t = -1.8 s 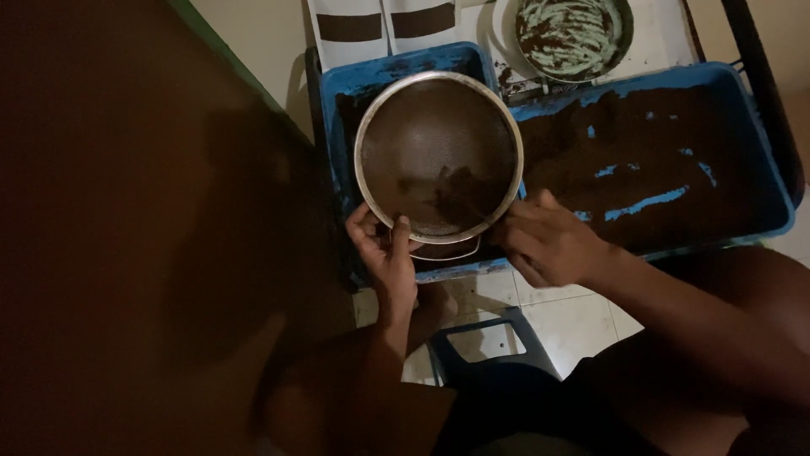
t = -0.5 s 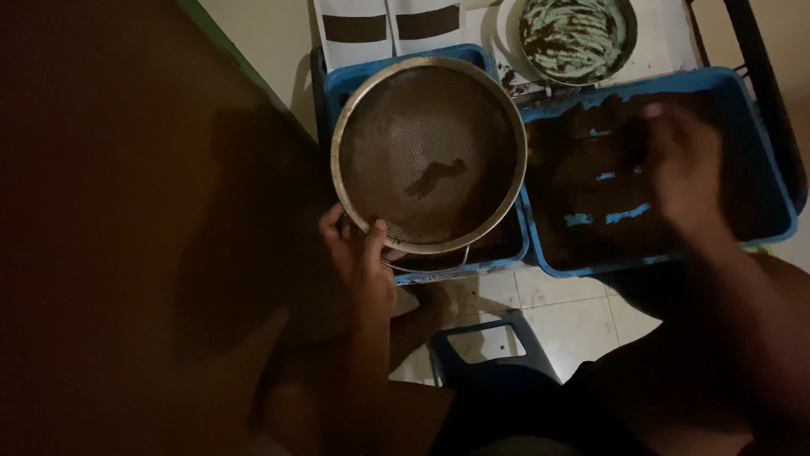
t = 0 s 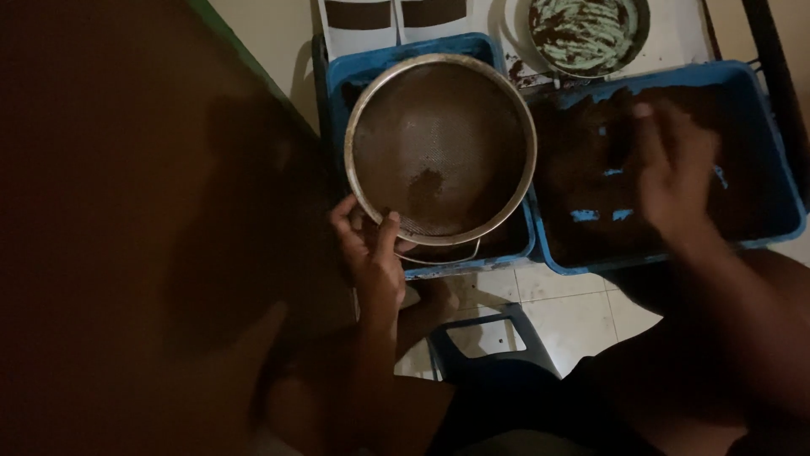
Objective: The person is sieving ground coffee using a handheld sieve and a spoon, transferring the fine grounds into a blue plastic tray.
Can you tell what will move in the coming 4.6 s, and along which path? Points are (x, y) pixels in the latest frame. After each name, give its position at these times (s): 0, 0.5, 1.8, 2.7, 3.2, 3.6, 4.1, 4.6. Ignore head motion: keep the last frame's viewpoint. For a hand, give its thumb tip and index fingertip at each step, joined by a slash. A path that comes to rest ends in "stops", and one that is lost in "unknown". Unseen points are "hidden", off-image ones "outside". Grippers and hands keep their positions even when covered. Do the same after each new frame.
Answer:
round metal mesh sieve: (440, 149) (445, 160) (441, 157) (442, 153) (442, 152) (444, 167) (448, 186) (441, 198)
long metal spoon: hidden (497, 170) (492, 178) (493, 175) (517, 131) (513, 196) (618, 254) (627, 285)
left hand: (393, 222)/(359, 196) (396, 216)/(362, 200) (397, 216)/(363, 200) (397, 213)/(364, 196) (399, 213)/(366, 197) (401, 223)/(367, 205) (413, 260)/(377, 238) (411, 277)/(376, 256)
right hand: (643, 115)/(635, 132) (529, 221)/(526, 211) (534, 219)/(514, 213) (541, 227)/(522, 214) (574, 210)/(556, 177) (617, 253)/(573, 216) (729, 350)/(687, 300) (783, 381)/(693, 329)

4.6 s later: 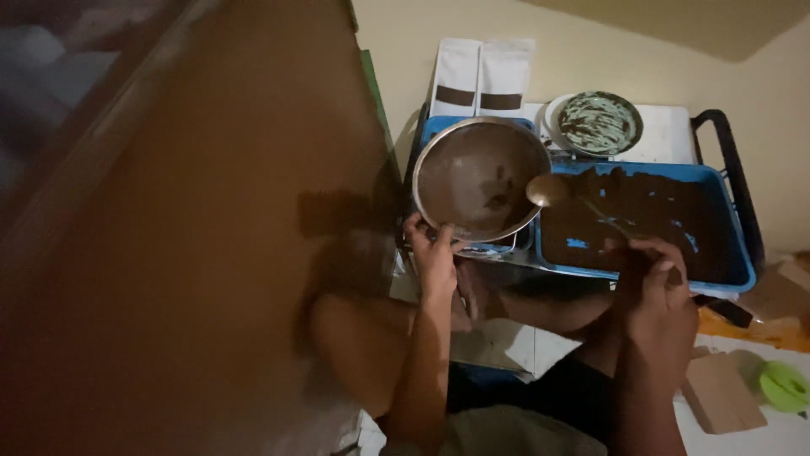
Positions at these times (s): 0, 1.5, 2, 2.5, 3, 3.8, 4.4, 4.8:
round metal mesh sieve: (482, 180) (484, 165) (493, 166) (495, 169) (492, 168) (493, 171) (497, 176) (596, 142)
long metal spoon: (585, 206) (589, 184) (558, 196) (530, 202) (536, 166) (521, 173) (531, 175) (722, 179)
left hand: (448, 229)/(427, 213) (453, 199)/(431, 192) (454, 193)/(434, 176) (455, 194)/(436, 180) (453, 193)/(435, 180) (455, 195)/(437, 182) (461, 204)/(443, 184) (555, 182)/(570, 153)
right hand: (669, 259)/(628, 251) (610, 201)/(607, 204) (583, 206)/(579, 209) (570, 214)/(574, 220) (555, 198)/(542, 181) (544, 190)/(532, 176) (553, 197)/(543, 178) (731, 228)/(732, 216)

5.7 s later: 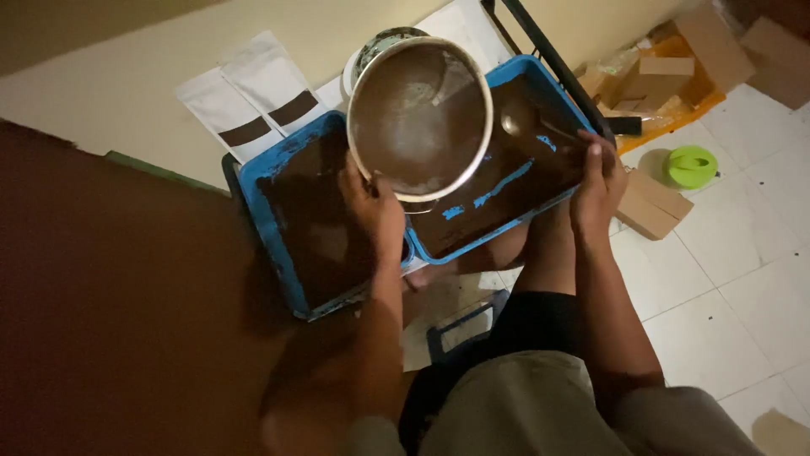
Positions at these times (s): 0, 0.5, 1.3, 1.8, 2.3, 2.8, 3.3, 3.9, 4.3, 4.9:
round metal mesh sieve: (420, 119) (424, 131) (430, 156) (435, 177) (439, 144) (429, 122) (433, 110) (426, 122) (413, 134) (352, 166)
long metal spoon: (547, 128) (508, 128) (545, 98) (529, 122) (530, 88) (526, 44) (525, 48) (496, 60) (482, 65) (580, 124)
left hand: (378, 176)/(354, 146) (383, 180)/(358, 153) (379, 199)/(359, 187) (353, 207)/(354, 195) (310, 211)/(328, 208) (324, 182)/(329, 175) (338, 180)/(346, 190) (325, 172)/(355, 173) (363, 182)/(371, 181) (313, 210)/(314, 207)
right hand: (591, 150)/(577, 135) (552, 132)/(536, 123) (597, 127)/(582, 114) (499, 136)/(505, 128) (521, 112)/(521, 109) (514, 84)/(514, 79) (508, 80)/(515, 78) (492, 80)/(497, 81) (477, 88)/(484, 88) (607, 65)/(588, 82)

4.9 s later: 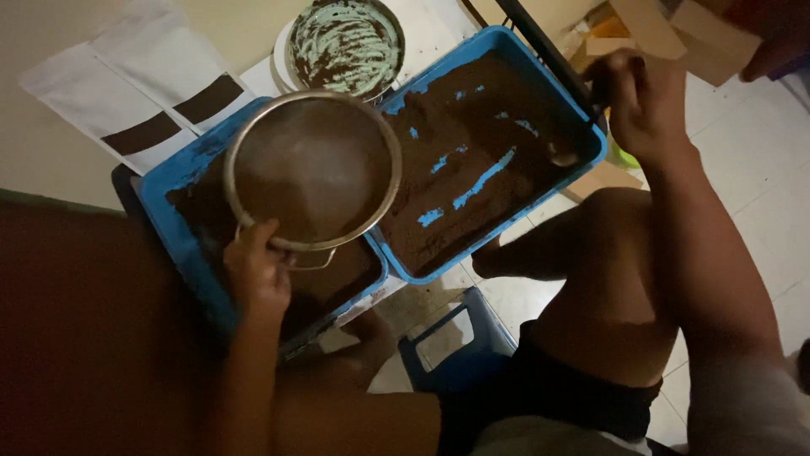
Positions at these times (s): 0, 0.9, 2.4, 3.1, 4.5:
round metal mesh sieve: (314, 171) (275, 172) (262, 182) (272, 182) (282, 186)
long metal spoon: (583, 122) (496, 61) (412, 216) (532, 103) (437, 165)
left hand: (267, 226)/(268, 222) (241, 238)/(246, 230) (232, 244)/(233, 242) (236, 247)/(245, 241) (246, 240)/(254, 251)
right hand: (619, 52)/(592, 73) (539, 20)/(532, 62) (447, 240)/(446, 232) (553, 121)/(543, 102) (472, 203)/(461, 185)

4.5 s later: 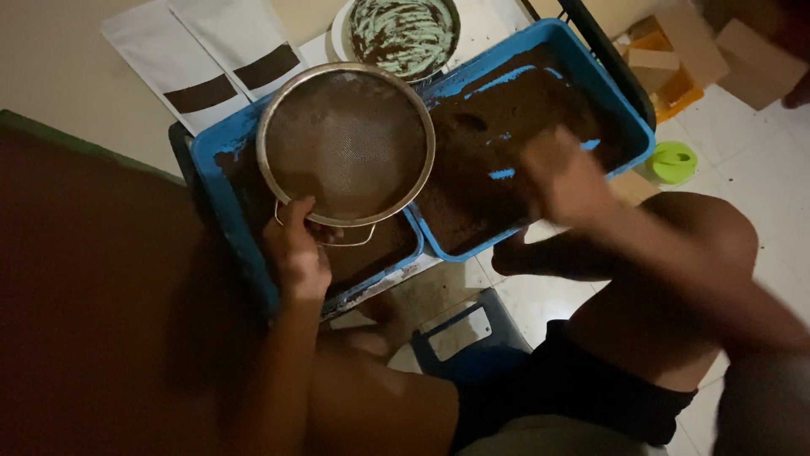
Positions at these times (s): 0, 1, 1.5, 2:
round metal mesh sieve: (346, 144) (335, 147) (319, 145) (329, 142)
long metal spoon: (499, 142) (459, 189) (471, 109) (490, 106)
left hand: (305, 194)/(310, 206) (302, 195)/(307, 207) (287, 202)/(297, 195) (293, 196)/(307, 194)
right hand: (529, 184)/(521, 164) (497, 220)/(494, 207) (510, 146)/(490, 113) (526, 67)/(533, 55)

